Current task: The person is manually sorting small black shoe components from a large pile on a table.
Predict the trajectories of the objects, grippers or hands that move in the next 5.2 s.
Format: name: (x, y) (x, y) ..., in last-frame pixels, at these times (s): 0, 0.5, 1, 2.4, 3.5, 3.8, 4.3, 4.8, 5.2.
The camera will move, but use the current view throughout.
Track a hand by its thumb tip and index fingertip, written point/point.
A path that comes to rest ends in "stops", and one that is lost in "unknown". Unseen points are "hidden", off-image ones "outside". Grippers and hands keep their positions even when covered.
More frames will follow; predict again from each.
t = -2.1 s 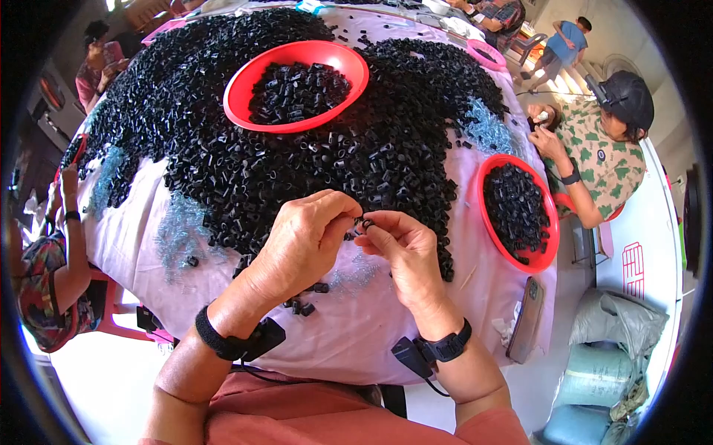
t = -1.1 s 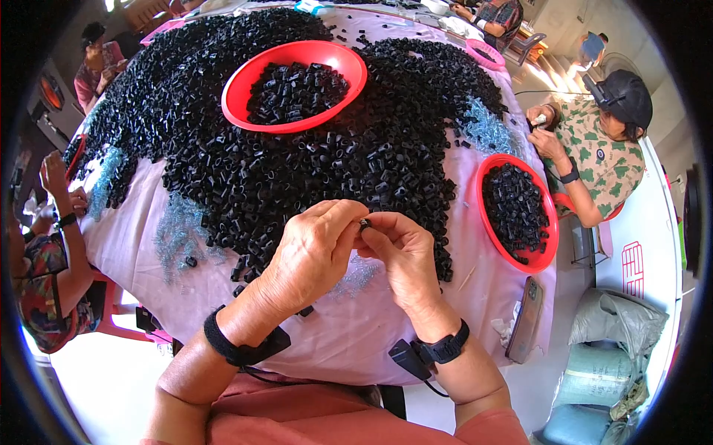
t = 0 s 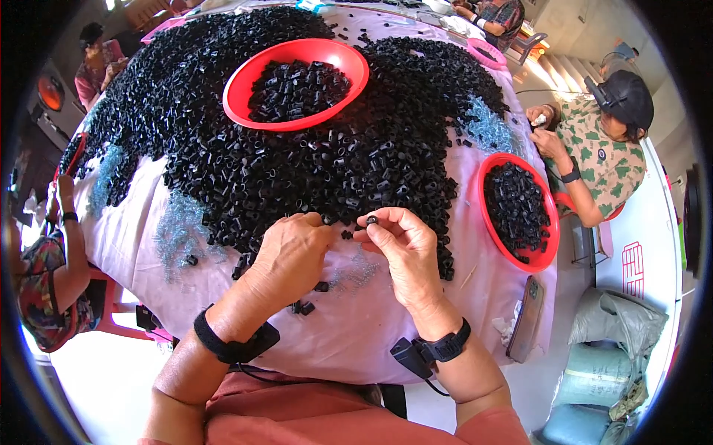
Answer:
small black plastic shoe component: (371, 220) (365, 226) (367, 224) (363, 235) (324, 115) hidden hidden hidden hidden
small black plastic shoe component: hidden hidden hidden hidden hidden hidden hidden (383, 213) (409, 204)
left hand: (321, 247)/(327, 244) (342, 218)/(347, 207) (354, 222)/(362, 211) (363, 249)/(370, 216) (324, 148)/(316, 89) (361, 232)/(366, 229) (355, 233)/(363, 221) (371, 220)/(376, 206) (363, 234)/(366, 227)
right hand: (369, 225)/(366, 216) (362, 232)/(361, 222) (362, 232)/(363, 221) (367, 227)/(359, 226) (405, 203)/(394, 204) (412, 202)/(403, 200) (404, 205)/(397, 202) (389, 212)/(383, 209) (417, 199)/(413, 199)

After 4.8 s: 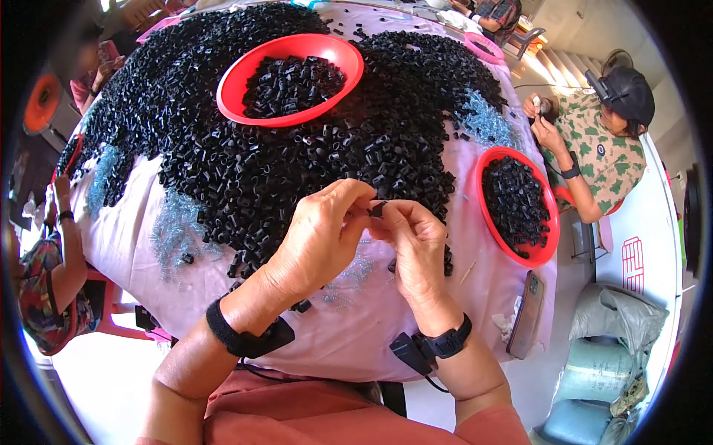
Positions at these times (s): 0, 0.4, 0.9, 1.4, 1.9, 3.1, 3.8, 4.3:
small black plastic shoe component: (377, 209) (403, 200) (376, 209) (362, 218) (365, 216) (376, 209) stops
left hand: (364, 216)/(369, 202) (357, 230)/(360, 223) (348, 217)/(353, 211) (355, 205)/(359, 200) (358, 216)/(363, 209) (316, 211)/(320, 207) (301, 223)/(308, 212) (302, 232)/(312, 218)
right hand: (382, 208)/(377, 205) (411, 194)/(407, 195) (384, 207)/(379, 198) (366, 221)/(363, 202) (366, 220)/(367, 201) (378, 212)/(374, 194) stops

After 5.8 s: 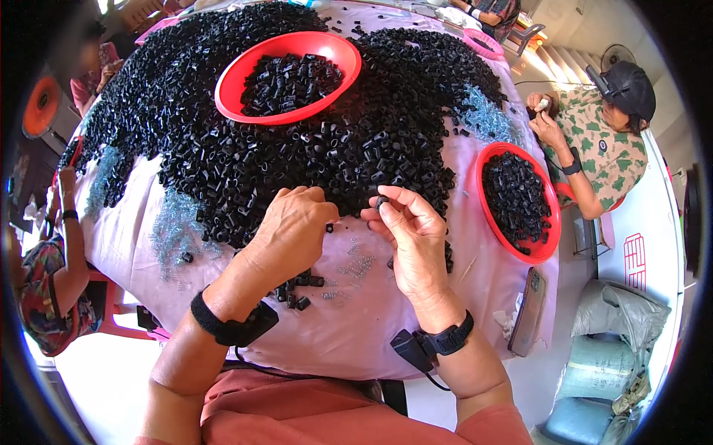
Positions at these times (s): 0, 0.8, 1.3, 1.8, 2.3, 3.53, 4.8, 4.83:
small black plastic shoe component: (382, 201) (364, 213) (359, 216) stops
left hand: (318, 226)/(330, 220) (336, 209)/(342, 197) (351, 212)/(356, 204) (359, 236)/(367, 206) (360, 238)/(367, 210) (363, 235)/(368, 206) (349, 203)/(357, 198) (348, 205)/(357, 199)
right hand: (382, 204)/(378, 189) (366, 217)/(365, 196) (359, 224)/(359, 202) (364, 223)/(362, 201) (362, 221)/(362, 199) (363, 221)/(368, 187) (358, 227)/(360, 213) (358, 226)/(360, 213)

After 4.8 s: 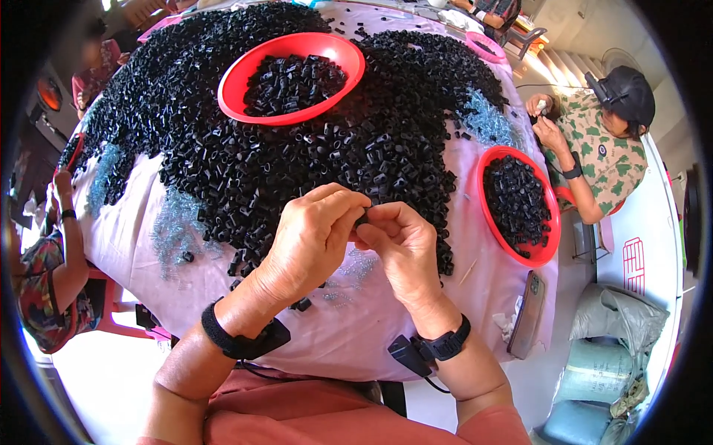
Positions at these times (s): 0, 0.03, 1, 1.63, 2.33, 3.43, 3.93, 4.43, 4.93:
small black plastic shoe component: (361, 219) (361, 219) hidden (363, 223) (362, 220) (352, 226) (355, 228) (354, 236) (351, 242)
left hand: (352, 205)/(360, 200) (351, 206)/(360, 201) (357, 240)/(366, 207) (361, 237)/(368, 202) (337, 224)/(347, 204) (338, 219)/(346, 212) (345, 239)/(353, 213) (354, 252)/(351, 221) (351, 257)/(347, 231)
right hand: (361, 228)/(363, 215) (361, 228)/(363, 215) (360, 228)/(364, 220) (365, 223)/(370, 208) (364, 221)/(363, 212) (352, 235)/(355, 215) (355, 235)/(358, 212) (356, 237)/(360, 221) (354, 242)/(357, 228)

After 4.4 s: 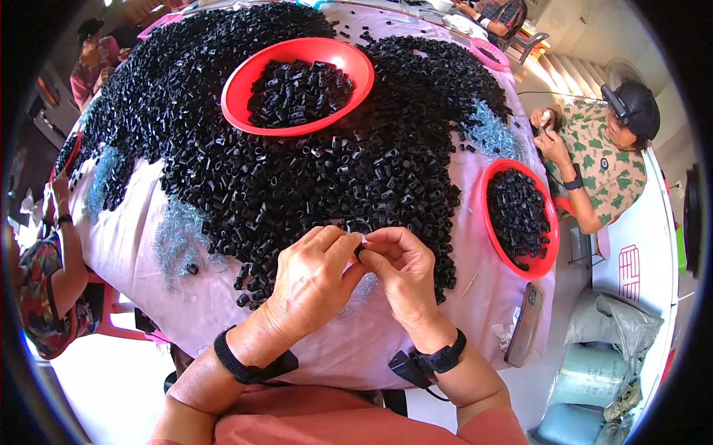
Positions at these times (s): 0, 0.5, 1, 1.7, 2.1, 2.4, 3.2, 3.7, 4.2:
left hand: (360, 268)/(358, 237) (358, 272)/(354, 247) (354, 272)/(350, 246) (355, 273)/(355, 242) (358, 273)/(360, 240) (348, 262)/(354, 244) (348, 257)/(348, 254) (340, 252)/(341, 249) (356, 275)/(353, 247)
right hand: (362, 252)/(366, 237) (360, 257)/(363, 243) (360, 256)/(360, 246) (360, 258)/(364, 246) (361, 256)/(363, 244) (356, 267)/(362, 248) (344, 273)/(355, 247) (353, 263)/(352, 249) (354, 261)/(356, 241)

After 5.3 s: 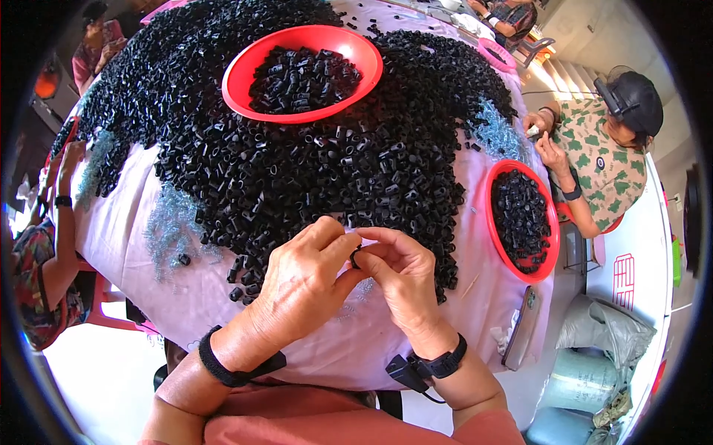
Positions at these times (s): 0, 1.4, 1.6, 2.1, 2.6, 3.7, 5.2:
left hand: (358, 273)/(359, 239) (361, 277)/(359, 240) (361, 278)/(358, 241) (361, 275)/(356, 240) (343, 255)/(350, 246) (356, 272)/(354, 246) (353, 267)/(353, 232)

